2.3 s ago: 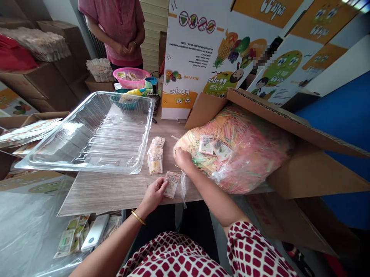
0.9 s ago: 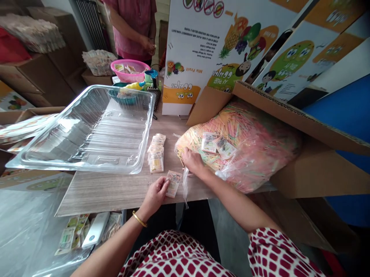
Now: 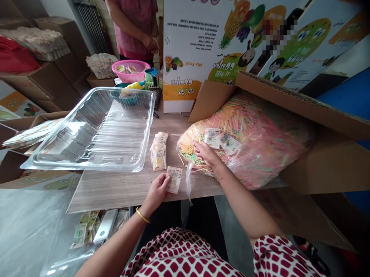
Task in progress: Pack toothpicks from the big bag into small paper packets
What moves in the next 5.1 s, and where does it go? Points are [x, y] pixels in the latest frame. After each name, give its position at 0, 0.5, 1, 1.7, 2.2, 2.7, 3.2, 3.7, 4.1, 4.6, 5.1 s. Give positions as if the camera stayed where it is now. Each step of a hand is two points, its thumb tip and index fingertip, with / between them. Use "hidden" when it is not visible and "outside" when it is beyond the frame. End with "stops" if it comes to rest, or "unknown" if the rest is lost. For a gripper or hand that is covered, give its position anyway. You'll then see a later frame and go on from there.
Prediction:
small printed paper packet: [173, 179] [169, 174] [176, 146] [173, 168] [171, 185] [167, 181] [173, 172] [180, 172] [178, 169] [184, 168] [189, 171]
bunch of colored toothpicks: hidden [189, 155] [189, 164] [208, 169] [203, 168] [199, 167] [196, 167] [191, 170] [198, 168] [186, 168] [195, 169]
left hand: [172, 177]/[172, 182] [166, 170]/[169, 170] [172, 147]/[171, 141] [180, 185]/[183, 183] [171, 178]/[172, 169] [165, 173]/[168, 171] [169, 167]/[171, 167] [177, 171]/[178, 169] [178, 169]/[179, 170] [181, 171]/[183, 169] [185, 173]/[186, 171]
right hand: [191, 142]/[197, 148] [186, 149]/[189, 155] [182, 164]/[190, 174] [201, 172]/[204, 181] [182, 156]/[185, 156] unknown

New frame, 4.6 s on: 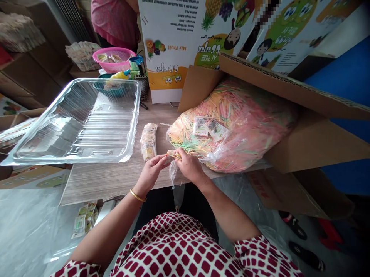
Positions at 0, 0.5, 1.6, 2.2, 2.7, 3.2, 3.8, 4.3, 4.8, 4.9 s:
small printed paper packet: [172, 155] [176, 157] [175, 156] [172, 157] [167, 158] [153, 156] [150, 155] [149, 146] stops
single pale toothpick: hidden hidden hidden hidden hidden [149, 177] [149, 177] [149, 177] [158, 157] hidden
left hand: [169, 158]/[172, 156] [172, 159]/[175, 157] [171, 156]/[174, 155] [168, 154]/[173, 153] [165, 157]/[169, 157] [151, 158]/[154, 157] [145, 165]/[143, 159] [151, 163]/[156, 155] [152, 166]/[156, 159] [152, 167]/[157, 160]
right hand: [175, 156]/[175, 155] [192, 130]/[187, 145] [177, 142]/[167, 147] [177, 143]/[170, 139] [175, 147]/[171, 142] [160, 176]/[160, 171] [154, 153]/[154, 152] [162, 161]/[163, 162] [163, 159]/[163, 159] [176, 147]/[176, 146]

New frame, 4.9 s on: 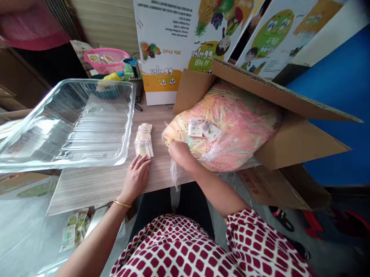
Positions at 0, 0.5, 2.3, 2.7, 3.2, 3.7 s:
small printed paper packet: hidden hidden [166, 176] [174, 173] [175, 173] [179, 171]
left hand: [148, 170]/[152, 163] [164, 175]/[169, 169] [165, 172]/[166, 172] [170, 173]/[174, 172] [172, 174]/[174, 175] [175, 171]/[177, 171]
right hand: [171, 149]/[171, 148] [200, 132]/[200, 132] [186, 180]/[178, 180] [189, 150]/[186, 149] [185, 155]/[182, 154] [186, 151]/[187, 148]

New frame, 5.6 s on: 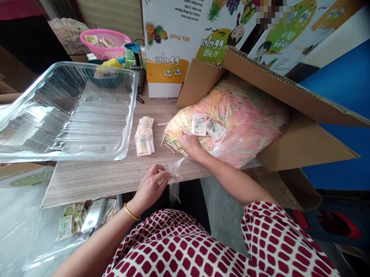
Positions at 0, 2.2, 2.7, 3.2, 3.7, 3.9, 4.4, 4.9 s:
small printed paper packet: [172, 177] [156, 160] [160, 156] [160, 157] [159, 159] [159, 160] [163, 160] [170, 164]
bunch of colored toothpicks: hidden hidden [176, 147] [176, 150] [170, 151] [185, 151] [175, 159] [179, 158]
left hand: [168, 178]/[171, 176] [155, 160]/[159, 161] [160, 161]/[161, 160] [156, 161]/[160, 160] [155, 162]/[159, 161] [155, 162]/[159, 162] [160, 164]/[163, 161] [165, 168]/[169, 165]

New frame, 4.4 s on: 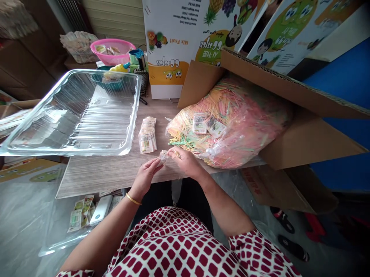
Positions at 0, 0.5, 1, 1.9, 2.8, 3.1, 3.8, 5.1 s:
small printed paper packet: [164, 156] [171, 160] [170, 159] [150, 147] [147, 142] stops
small printed paper packet: hidden hidden hidden hidden hidden [201, 118] [174, 158] [161, 157]
left hand: [161, 160]/[164, 157] [166, 163]/[170, 161] [165, 161]/[169, 161] [156, 166]/[155, 155] [162, 166]/[157, 154] [163, 168]/[159, 156] [168, 161]/[167, 150] [159, 156]/[163, 155]
right hand: [170, 151]/[170, 155] [184, 138]/[176, 148] [172, 149]/[162, 148] [152, 141]/[150, 141] [206, 117]/[210, 112] [202, 115]/[204, 112] [177, 147]/[176, 150] [177, 133]/[174, 133]

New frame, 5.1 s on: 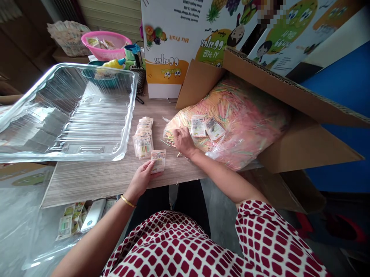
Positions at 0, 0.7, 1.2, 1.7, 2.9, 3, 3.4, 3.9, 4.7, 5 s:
small printed paper packet: [158, 161] [158, 156] [163, 154] [166, 155] [166, 154] [167, 155] [166, 155] [168, 157] stops
bunch of colored toothpicks: [176, 134] [176, 143] [170, 148] [174, 156] [180, 145] [179, 147] [184, 151] [183, 151] [174, 152] [174, 150]
left hand: [156, 160]/[161, 159] [158, 159]/[160, 158] [158, 160]/[162, 159] [159, 162]/[162, 155] [160, 160]/[163, 157] [161, 161]/[164, 158] [161, 161]/[164, 158] [163, 162]/[167, 159] stops
right hand: [175, 135]/[172, 136] [174, 139]/[174, 149] [170, 147]/[167, 151] [179, 156]/[178, 157] [175, 145]/[173, 149] [176, 142]/[175, 150] [184, 135]/[185, 147] [190, 131]/[186, 146] [174, 142]/[161, 152] [174, 143]/[160, 148]

